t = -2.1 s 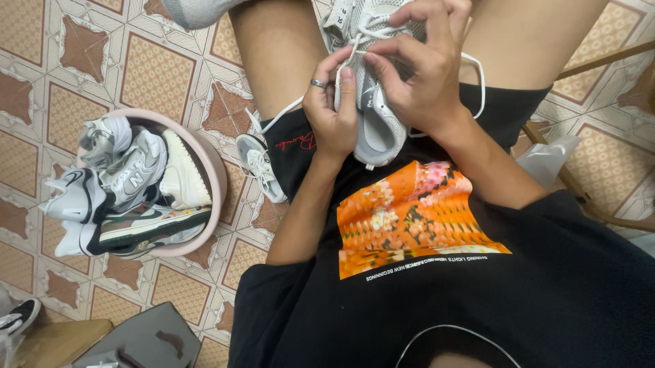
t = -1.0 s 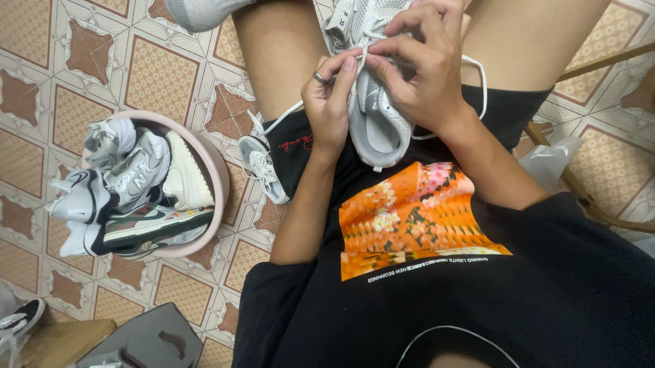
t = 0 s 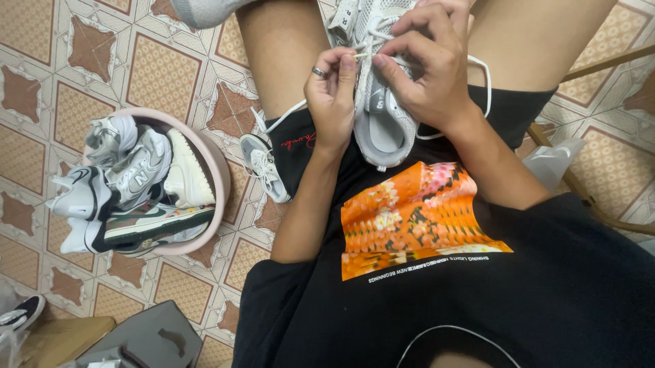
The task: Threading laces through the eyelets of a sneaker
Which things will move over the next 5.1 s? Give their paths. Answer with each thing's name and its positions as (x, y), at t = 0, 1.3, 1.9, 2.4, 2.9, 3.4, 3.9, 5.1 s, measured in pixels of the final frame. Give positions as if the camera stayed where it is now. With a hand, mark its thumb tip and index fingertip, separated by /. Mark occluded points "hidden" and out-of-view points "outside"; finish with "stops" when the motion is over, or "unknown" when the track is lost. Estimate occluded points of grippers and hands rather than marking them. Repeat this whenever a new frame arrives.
left hand: (352, 62)/(355, 57) (347, 65)/(348, 62) (360, 66)/(363, 56) (364, 67)/(368, 56) (363, 68)/(367, 58) (339, 65)/(341, 63) (365, 70)/(364, 55) (366, 70)/(358, 45)

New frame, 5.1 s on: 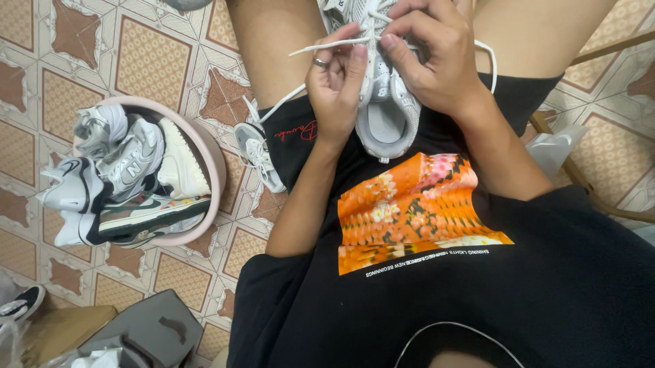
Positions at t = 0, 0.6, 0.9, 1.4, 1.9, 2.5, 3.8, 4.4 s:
left hand: (364, 54)/(356, 27) (337, 54)/(334, 45) (360, 52)/(358, 33) (350, 51)/(351, 41) (360, 52)/(354, 30) (328, 55)/(325, 46) (352, 50)/(354, 35) (364, 54)/(361, 41)

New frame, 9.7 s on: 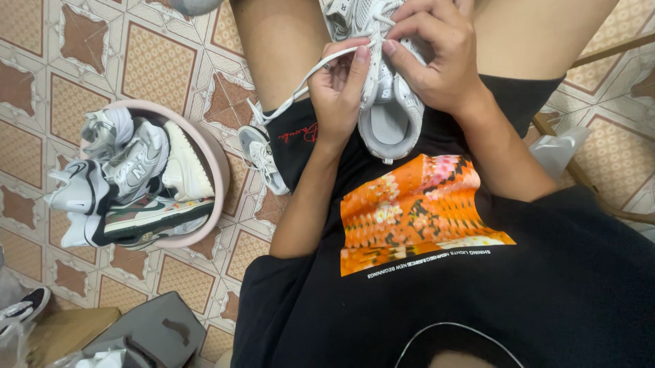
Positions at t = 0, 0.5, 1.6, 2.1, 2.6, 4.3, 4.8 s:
left hand: (367, 57)/(367, 44) (367, 57)/(368, 46) (359, 56)/(362, 50) (358, 56)/(361, 50) (359, 57)/(362, 49) (313, 70)/(310, 60) (273, 63)/(273, 55)
right hand: (388, 46)/(392, 40) (388, 47)/(393, 40) (388, 36)/(403, 43) (416, 29)/(421, 32) (464, 11)/outside (468, 28)/(455, 31) (433, 46)/(459, 9)

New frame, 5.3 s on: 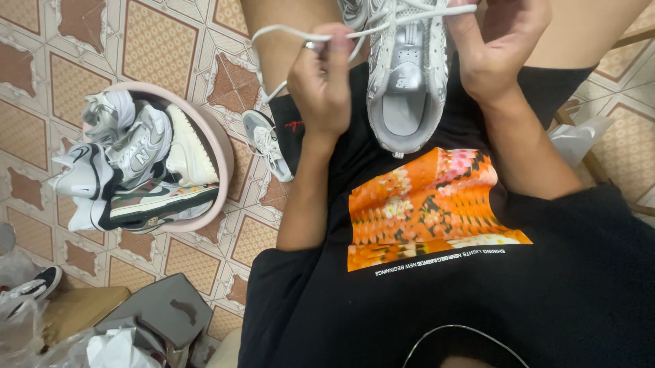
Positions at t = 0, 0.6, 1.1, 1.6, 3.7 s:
left hand: (340, 38)/(350, 34) (382, 27)/(385, 32) (357, 28)/(364, 24) (358, 27)/(377, 26) (352, 26)/(361, 18)
right hand: (452, 6)/outside (445, 3)/outside (440, 4)/(453, 1) (435, 9)/(446, 1) (435, 7)/outside

